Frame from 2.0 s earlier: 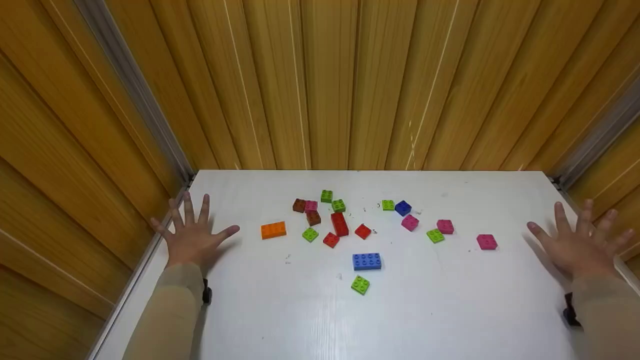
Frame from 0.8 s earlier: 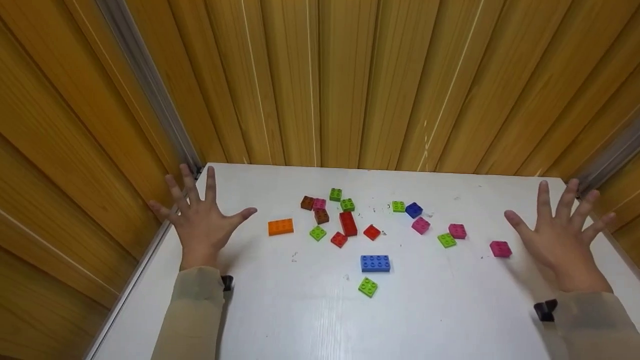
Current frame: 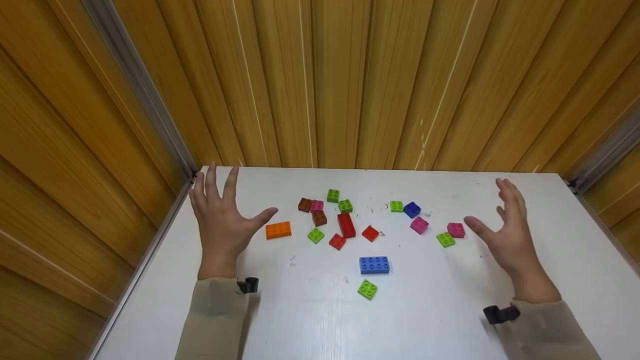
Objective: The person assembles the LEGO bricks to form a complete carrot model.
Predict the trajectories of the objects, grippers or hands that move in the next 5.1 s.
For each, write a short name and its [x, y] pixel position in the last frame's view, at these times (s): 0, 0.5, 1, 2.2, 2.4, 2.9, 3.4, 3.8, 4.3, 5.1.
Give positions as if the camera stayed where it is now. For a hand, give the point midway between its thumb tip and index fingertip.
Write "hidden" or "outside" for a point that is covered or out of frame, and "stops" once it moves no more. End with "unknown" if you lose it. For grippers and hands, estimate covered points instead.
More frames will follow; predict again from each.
left hand: [262, 189] [282, 196] [312, 204] [359, 234] [363, 241] [371, 258] [370, 264] [370, 266] [368, 266] [366, 261]
right hand: [488, 200] [474, 208] [445, 219] [409, 247] [400, 255] [382, 282] [374, 295] [376, 295] [381, 292] [382, 288]

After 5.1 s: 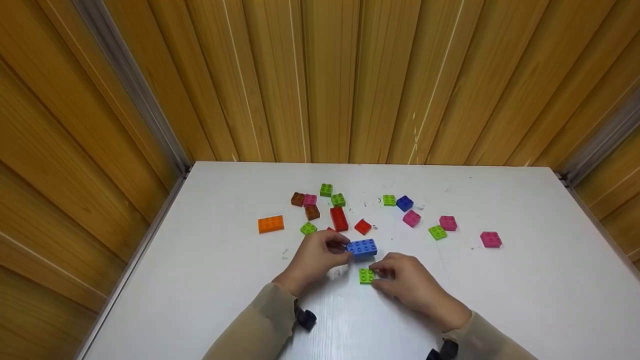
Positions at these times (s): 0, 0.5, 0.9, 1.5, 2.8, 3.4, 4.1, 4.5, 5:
light blue 2x4 LEGO brick: [361, 249] [363, 252] [362, 259] [365, 265] stops
left hand: [357, 254] [357, 255] [357, 262] [358, 270] [362, 274] stops

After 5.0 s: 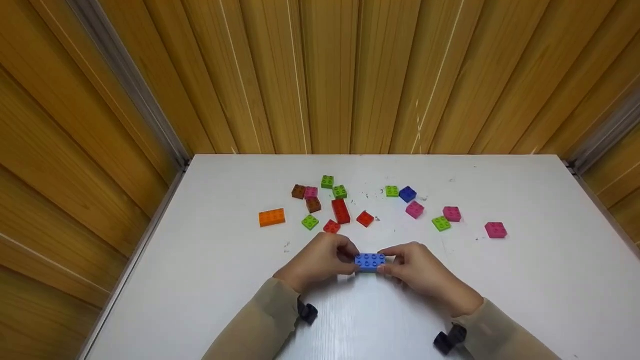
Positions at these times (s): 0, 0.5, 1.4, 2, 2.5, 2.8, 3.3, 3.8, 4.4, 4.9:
orange 2x4 LEGO brick: [272, 217] [272, 217] [272, 217] [272, 217] [272, 217] [272, 217] [272, 217] [272, 217] [268, 215] [290, 211]
left hand: [366, 268] [366, 268] [364, 270] [366, 268] [366, 268] [362, 261] [316, 222] [275, 220] [272, 218] [295, 214]

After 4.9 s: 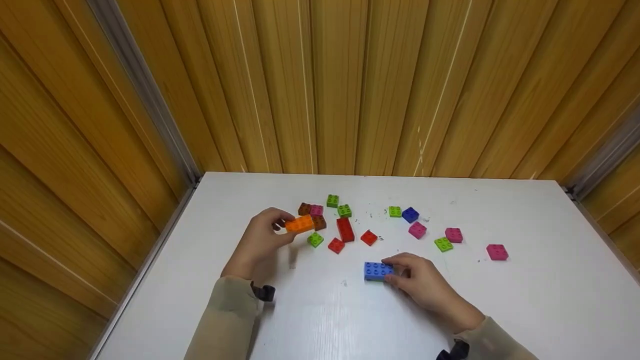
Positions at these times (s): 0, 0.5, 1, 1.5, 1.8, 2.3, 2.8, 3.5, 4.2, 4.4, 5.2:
light blue 2x4 LEGO brick: [379, 271] [378, 270] [372, 260] [373, 260] [375, 263] [379, 266] stops
orange 2x4 LEGO brick: [299, 225] [331, 234] [348, 230] [354, 238] [359, 246] [364, 256] stops
left hand: [301, 231] [333, 241] [351, 237] [357, 247] [362, 253] [370, 264] [377, 263] stops

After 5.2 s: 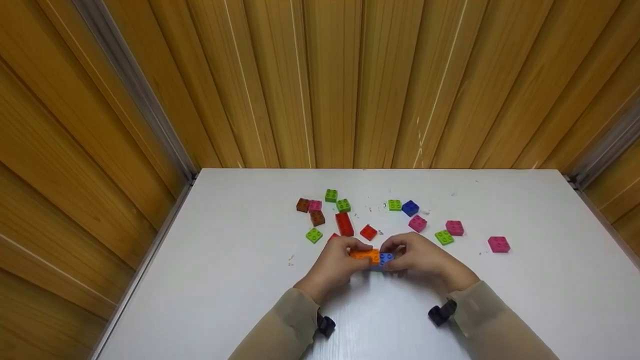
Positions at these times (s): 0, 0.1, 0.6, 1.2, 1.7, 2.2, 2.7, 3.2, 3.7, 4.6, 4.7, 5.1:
red 2x4 LEGO brick: [344, 224] [344, 224] [344, 224] [344, 224] [340, 222] [353, 213] [381, 216] [404, 220] [407, 228] [398, 253] stops
right hand: [386, 264] [387, 264] [381, 242] [350, 220] [348, 228] [359, 217] [386, 220] [410, 223] [409, 229] [396, 254] stops

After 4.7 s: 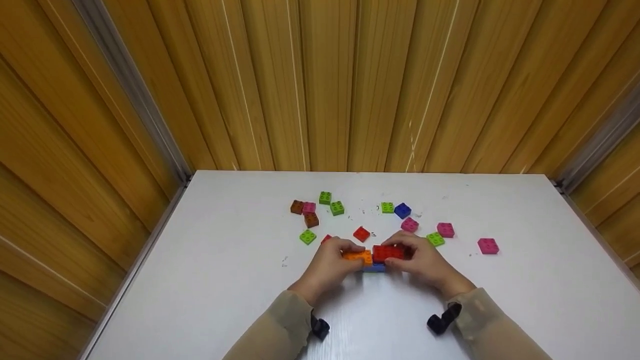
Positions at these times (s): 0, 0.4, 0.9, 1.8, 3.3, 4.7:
left hand: [372, 261] [372, 260] [371, 260] [372, 260] [370, 261] [299, 206]

